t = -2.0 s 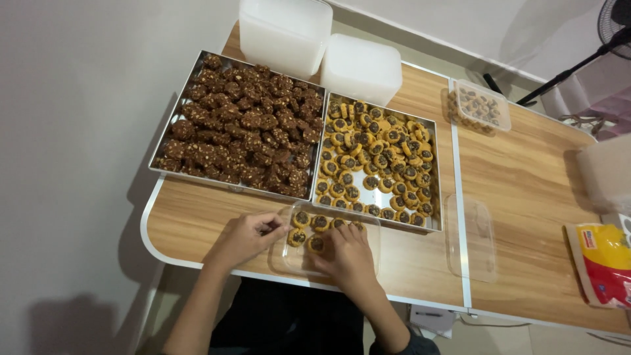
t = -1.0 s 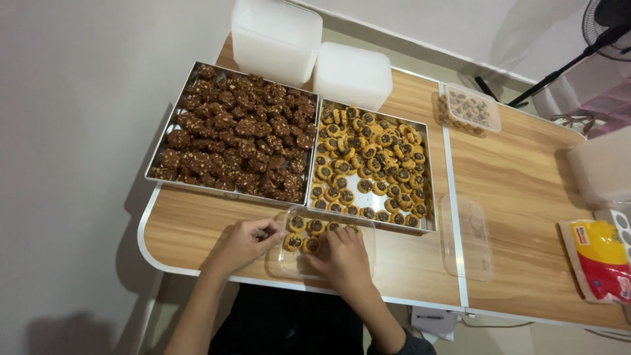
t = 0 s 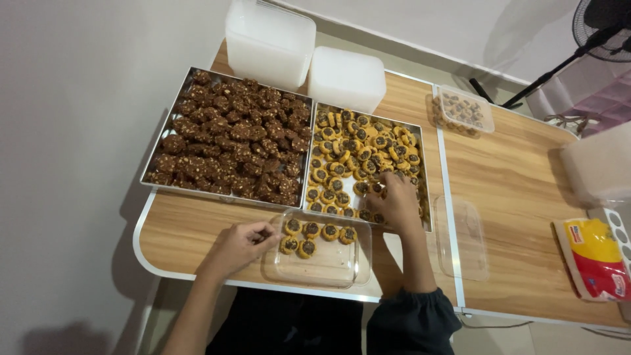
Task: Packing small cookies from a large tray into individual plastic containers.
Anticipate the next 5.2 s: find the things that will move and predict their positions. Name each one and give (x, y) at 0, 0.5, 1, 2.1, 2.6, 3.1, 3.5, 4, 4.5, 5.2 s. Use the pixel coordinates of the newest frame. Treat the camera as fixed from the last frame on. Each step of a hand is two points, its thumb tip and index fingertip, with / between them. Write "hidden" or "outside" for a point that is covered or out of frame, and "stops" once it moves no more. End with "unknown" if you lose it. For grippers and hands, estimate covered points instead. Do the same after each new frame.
round yellow cookie with chocolate center: (361, 188) (361, 188) (328, 253) (326, 251) (323, 250) (323, 251) (322, 250) hidden hidden (323, 252)
right hand: (367, 200)/(378, 183) (353, 193)/(365, 182) (320, 262)/(332, 241) (320, 262)/(334, 243) (303, 261)/(327, 242) (301, 258)/(322, 246) (300, 263)/(316, 241) (302, 259)/(314, 247) (300, 262)/(313, 247) (308, 263)/(317, 241)

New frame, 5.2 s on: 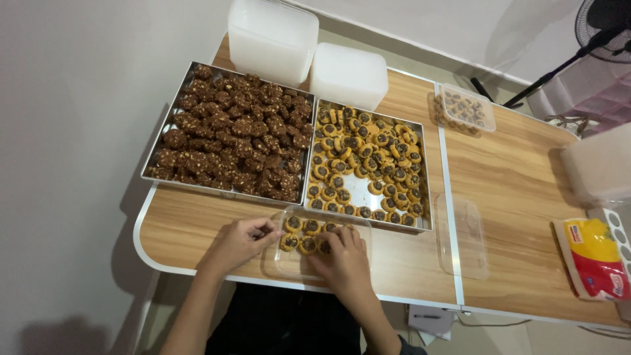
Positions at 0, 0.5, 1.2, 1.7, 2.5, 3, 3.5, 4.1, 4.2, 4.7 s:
round yellow cookie with chocolate center: hidden hidden hidden hidden hidden hidden hidden (415, 200) (415, 201) (366, 242)
right hand: (309, 257)/(318, 236) (324, 257)/(331, 241) (323, 255)/(336, 236) (330, 257)/(351, 229) (326, 262)/(333, 236) (423, 205)/(432, 194) (404, 211)/(411, 190) (407, 213)/(412, 185) (410, 213)/(417, 185) (361, 257)/(370, 218)

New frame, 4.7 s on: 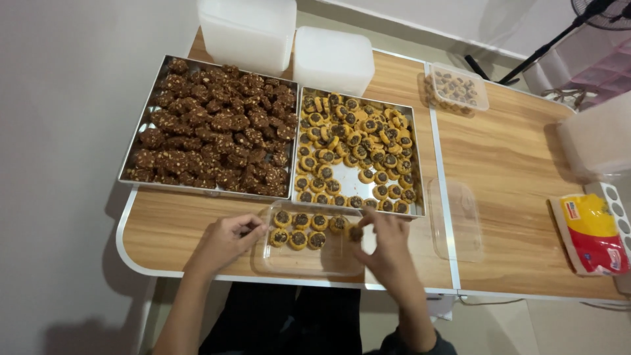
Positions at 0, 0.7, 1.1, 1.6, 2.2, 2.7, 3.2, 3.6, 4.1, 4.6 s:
round yellow cookie with chocolate center: (355, 233) (334, 244) (335, 243) (335, 242) hidden hidden hidden hidden (339, 239) (339, 239)
right hand: (351, 248)/(358, 208) (334, 255)/(341, 221) (334, 255)/(343, 222) (330, 254)/(343, 218) (312, 252)/(326, 216) (316, 249)/(326, 217) (296, 255)/(306, 218) (298, 252)/(303, 219) (331, 241)/(341, 214) (443, 214)/(455, 202)

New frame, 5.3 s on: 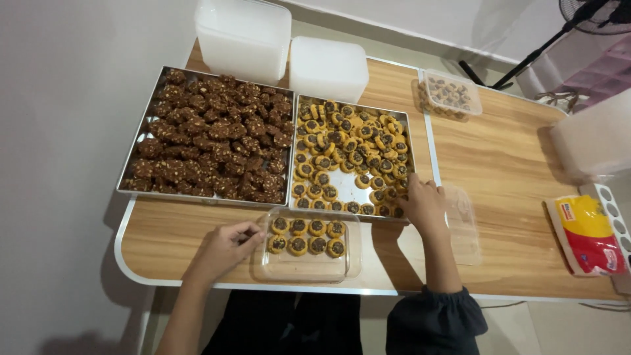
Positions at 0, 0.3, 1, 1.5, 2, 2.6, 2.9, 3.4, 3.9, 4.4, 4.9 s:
round yellow cookie with chocolate center: hidden (399, 187) (346, 221) (311, 240) (277, 259) stops
left hand: (262, 236)/(262, 239) (262, 235)/(262, 237) (264, 230)/(263, 231) (251, 232)/(252, 218) (268, 275)/(262, 265) (270, 275)/(270, 254) (271, 278)/(270, 260) (277, 285)/(272, 258) (263, 257)/(265, 245) (270, 193)/(269, 187) (274, 174)/(273, 170)
right hand: (398, 202)/(411, 190) (398, 200)/(407, 183) (343, 233)/(342, 204) (272, 253)/(259, 229) (275, 260)/(257, 236) (299, 267)/(285, 243) (313, 278)/(293, 242) (372, 260)/(373, 241) (372, 261)/(373, 250) (388, 200)/(392, 189) (314, 142)/(314, 125)

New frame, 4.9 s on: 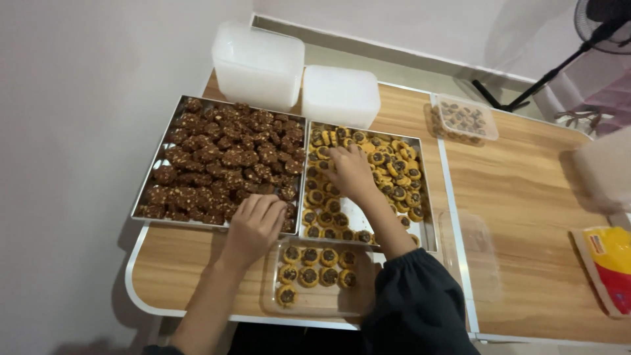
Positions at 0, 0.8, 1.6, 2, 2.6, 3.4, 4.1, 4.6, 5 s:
round yellow cookie with chocolate center: (330, 165) (331, 183) (324, 296) (322, 296) (316, 297) stops
right hand: (326, 173)/(326, 156) (331, 196)/(331, 168) (318, 308)/(330, 287) (317, 308)/(325, 289) (325, 304)/(325, 293) (327, 305)/(326, 293) (391, 257)/(391, 248) (384, 228)/(404, 227) (382, 225)/(399, 227)

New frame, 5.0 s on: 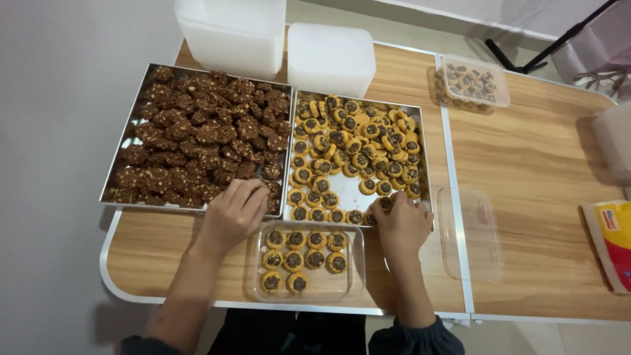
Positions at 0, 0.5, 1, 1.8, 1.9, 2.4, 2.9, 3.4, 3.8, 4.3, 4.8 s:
round yellow cookie with chocolate center: (385, 205) (384, 199) (327, 272) (321, 275) (320, 278) (316, 281) (315, 284) (317, 278) stops
right hand: (374, 204)/(392, 205) (375, 207)/(391, 196) (335, 292)/(328, 260) (320, 288)/(327, 269) (319, 290)/(324, 269) (322, 296)/(321, 275) (318, 309)/(318, 282) (330, 298)/(322, 282) (309, 296)/(307, 266) (310, 297)/(301, 273) (321, 299)/(322, 274)

